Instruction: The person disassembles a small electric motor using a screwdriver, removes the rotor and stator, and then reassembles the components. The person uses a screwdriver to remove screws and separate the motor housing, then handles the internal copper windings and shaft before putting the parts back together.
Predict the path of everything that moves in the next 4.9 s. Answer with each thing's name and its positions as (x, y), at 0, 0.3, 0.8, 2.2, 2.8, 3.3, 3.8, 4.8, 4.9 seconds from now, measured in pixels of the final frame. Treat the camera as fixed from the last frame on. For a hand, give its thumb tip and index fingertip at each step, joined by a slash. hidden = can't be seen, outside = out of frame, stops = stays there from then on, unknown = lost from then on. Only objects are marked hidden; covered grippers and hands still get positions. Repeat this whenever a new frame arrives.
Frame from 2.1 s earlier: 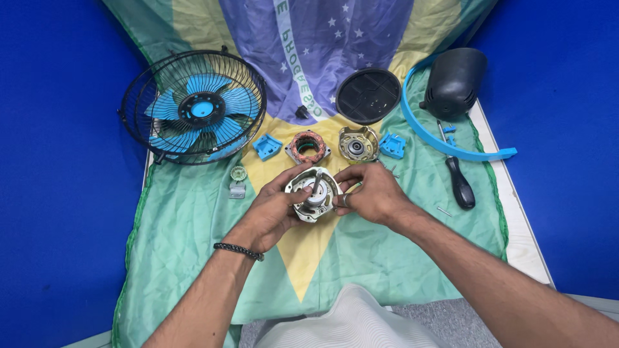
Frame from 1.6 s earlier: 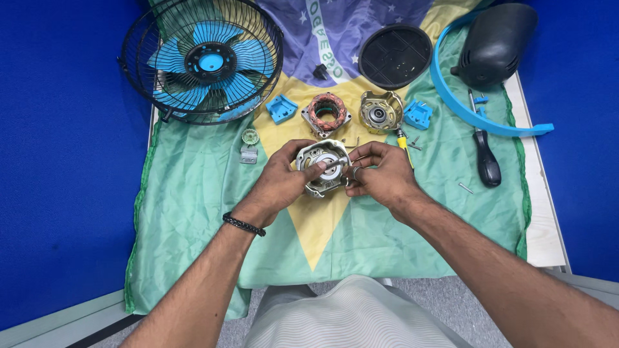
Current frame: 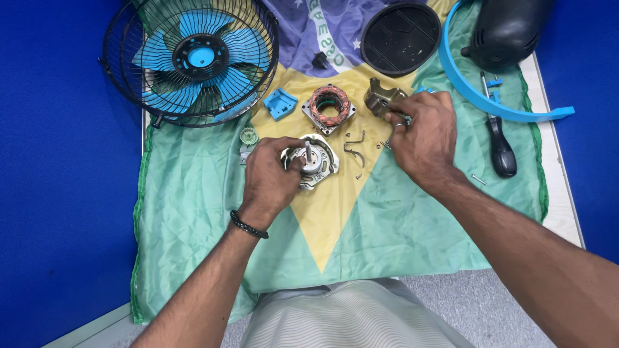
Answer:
brass-colored perforated motor end cover: (386, 102) (371, 76) (330, 89) (400, 128) (393, 130) stops
stator with copper windings: (328, 108) (328, 108) hidden (339, 116) (358, 72) (328, 75) (311, 121) (310, 159) (310, 159)
left hand: (299, 162)/(301, 145) (299, 162)/(292, 128) (281, 96)/(290, 88) (337, 112)/(318, 108) (349, 63)/(345, 54) (313, 56)/(327, 64) (308, 97)/(319, 94) (298, 142)/(302, 139) (300, 145)/(302, 138)
right hand: (391, 117)/(389, 106) (403, 76)/(393, 77) (369, 77)/(337, 70) (416, 120)/(408, 117) (382, 75)/(384, 63) (351, 49)/(330, 83) (317, 95)/(303, 124) (319, 144)/(310, 156) (323, 146)/(311, 157)

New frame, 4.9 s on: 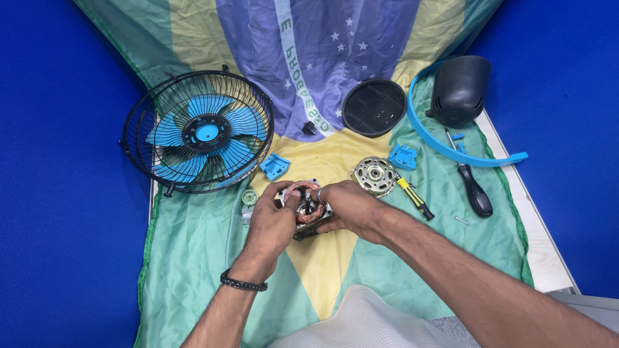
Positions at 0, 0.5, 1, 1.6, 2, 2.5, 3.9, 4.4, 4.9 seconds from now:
left hand: (296, 193)/(297, 187) (298, 209)/(297, 190) (299, 204)/(302, 189) (298, 212)/(297, 192) (304, 209)/(303, 192) (288, 196)/(290, 191) (296, 225)/(296, 208) (295, 223)/(297, 209) (298, 191)/(306, 202)
right hand: (317, 193)/(307, 203) (319, 195)/(306, 205) (318, 201)/(311, 209) (318, 202)/(317, 195) (319, 216)/(304, 194) (307, 235)/(312, 191) (318, 233)/(308, 184) (320, 234)/(311, 189) (318, 231)/(313, 183)

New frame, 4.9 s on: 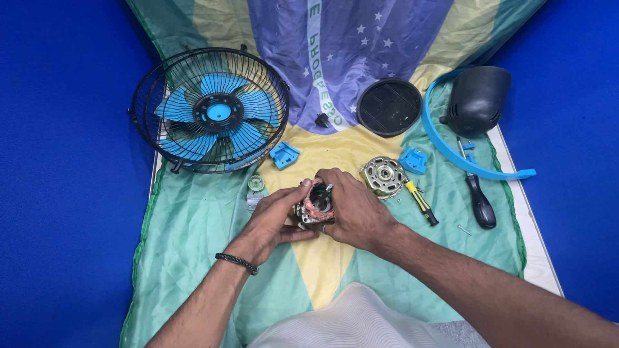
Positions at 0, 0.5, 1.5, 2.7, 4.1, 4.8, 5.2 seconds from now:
silver motor housing with rotor shaft: (310, 213) (315, 206) (312, 202) (322, 199) (311, 202) stops
stator with copper windings: (317, 203) (321, 198) (319, 198) (357, 130) (321, 196) stops
left hand: (305, 184)/(310, 196) (305, 177)/(310, 188) (298, 202)/(303, 189) (303, 200)/(302, 191) (301, 193)/(306, 188) (319, 200)/(303, 189) (321, 202)/(303, 189)
right hand: (321, 226)/(320, 178) (320, 227)/(321, 176) (321, 225)/(319, 178) (354, 143)/(356, 114) (332, 220)/(319, 176) (323, 217)/(315, 176) (327, 219)/(320, 186)

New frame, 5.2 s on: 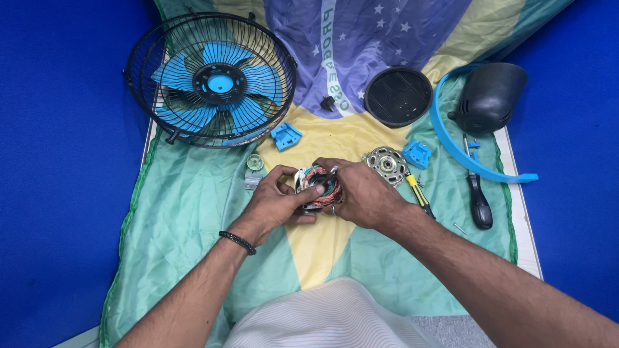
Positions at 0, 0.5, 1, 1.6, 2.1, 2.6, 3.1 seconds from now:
silver motor housing with rotor shaft: (310, 190) (313, 187) (317, 163) (320, 157) (323, 165) (319, 166) (315, 164)
stator with copper windings: (318, 188) (317, 186) (319, 170) (323, 165) (327, 164) (329, 160) (331, 160)
left hand: (320, 191)/(300, 176) (315, 194)/(298, 173) (312, 183)/(295, 150) (315, 179)/(296, 144) (319, 164)/(302, 147) (312, 157)/(311, 139) (300, 154)/(311, 136)
right hand: (324, 209)/(320, 175) (340, 175)/(337, 168) (334, 178)/(333, 145) (345, 168)/(341, 141) (349, 163)/(344, 148) (329, 192)/(340, 135) (326, 188)/(340, 132)

